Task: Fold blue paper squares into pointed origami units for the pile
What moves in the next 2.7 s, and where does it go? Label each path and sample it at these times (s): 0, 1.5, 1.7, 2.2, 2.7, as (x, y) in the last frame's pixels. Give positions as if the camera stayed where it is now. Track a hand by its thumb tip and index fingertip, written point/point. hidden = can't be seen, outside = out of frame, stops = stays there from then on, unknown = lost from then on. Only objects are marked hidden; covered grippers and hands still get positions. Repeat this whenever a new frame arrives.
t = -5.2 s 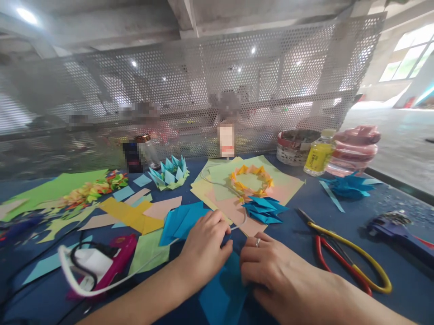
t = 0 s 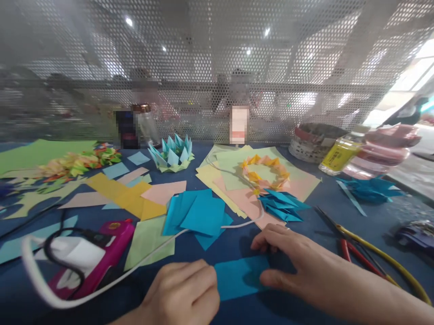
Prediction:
blue origami paper sheet: (241, 277) (239, 286) (237, 286) (231, 269) (238, 271)
right hand: (268, 275)/(256, 254) (271, 250)/(257, 266) (266, 255)/(251, 271) (254, 308)/(234, 303) (268, 275)/(255, 298)

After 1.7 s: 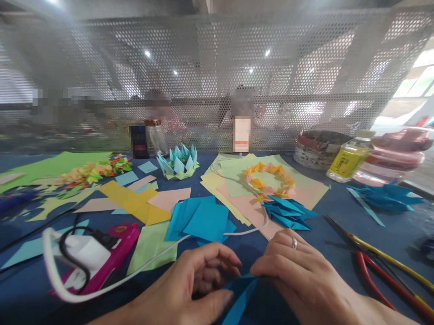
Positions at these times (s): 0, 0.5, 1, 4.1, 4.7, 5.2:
blue origami paper sheet: (239, 296) (233, 277) (240, 280) (244, 276) (246, 292) (248, 293)
left hand: (240, 293)/(241, 268) (223, 299)/(233, 251) (214, 286)/(234, 259) (211, 278)/(241, 294) (241, 308)/outside (244, 297)/(252, 318)
right hand: (270, 262)/(254, 279) (256, 319)/(235, 314) (271, 283)/(259, 311) (269, 293)/(265, 289) (258, 310)/(265, 305) (257, 304)/(265, 304)

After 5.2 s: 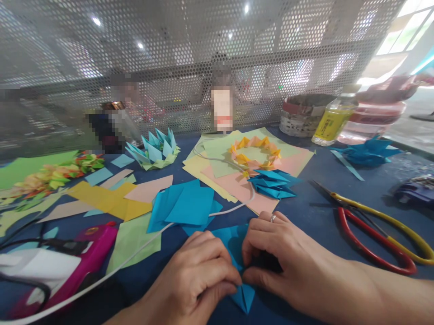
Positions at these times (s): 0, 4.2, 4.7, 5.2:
right hand: (246, 272)/(252, 272) (269, 260)/(252, 257) (269, 259)/(252, 255) (270, 262)/(253, 260)

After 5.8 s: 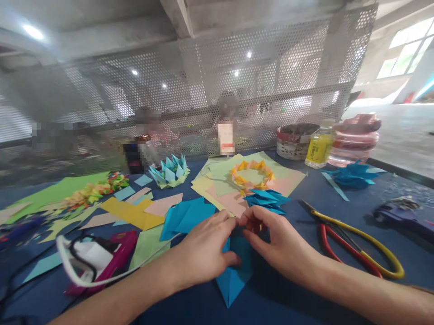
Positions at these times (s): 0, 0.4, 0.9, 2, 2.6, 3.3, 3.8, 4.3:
blue origami paper sheet: (234, 266) (227, 261) (234, 241) (228, 270) (224, 281) (224, 282) (226, 278) (226, 279)
left hand: (237, 260)/(242, 233) (231, 239)/(244, 218) (231, 238)/(228, 220) (212, 271)/(228, 282) (202, 272)/(222, 287) (202, 286)/(220, 310) (220, 285)/(227, 293) (219, 277)/(220, 290)
right hand: (248, 229)/(241, 228) (246, 231)/(241, 227) (242, 223)/(242, 204) (236, 269)/(232, 269) (260, 320)/(234, 297) (237, 299)/(238, 305) (229, 286)/(240, 287) (232, 287)/(239, 286)

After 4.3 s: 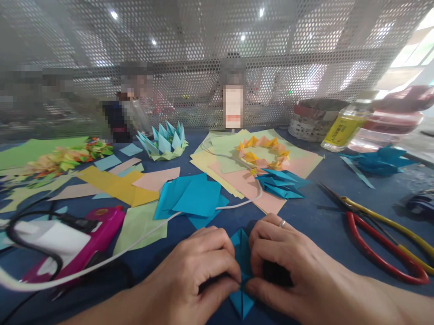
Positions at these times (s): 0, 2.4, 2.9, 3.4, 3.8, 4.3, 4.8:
blue origami paper sheet: (243, 271) (239, 268) (240, 269) (240, 272) (245, 272) (252, 266) (250, 252)
right hand: (249, 279)/(261, 282) (273, 268)/(250, 259) (261, 285)/(243, 247) (273, 272)/(249, 248) (275, 272)/(248, 248) (258, 285)/(251, 246) (273, 260)/(275, 295)

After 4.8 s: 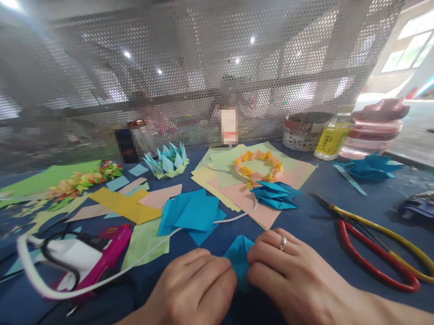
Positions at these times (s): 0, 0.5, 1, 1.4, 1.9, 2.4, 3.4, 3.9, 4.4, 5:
left hand: (225, 275)/(237, 277) (226, 270)/(238, 279) (231, 282)/(234, 275) (219, 273)/(229, 275) (217, 272)/(227, 284) (231, 279)/(230, 269) (224, 286)/(227, 283) (224, 272)/(224, 284) (220, 282)/(225, 295) (223, 280)/(225, 287)
right hand: (262, 269)/(264, 303) (254, 287)/(254, 295) (250, 286)/(260, 302) (256, 270)/(256, 284) (260, 272)/(260, 283) (263, 271)/(248, 262) (257, 266)/(253, 274) (256, 263)/(252, 274) (261, 268)/(248, 266) (273, 269)/(240, 253)

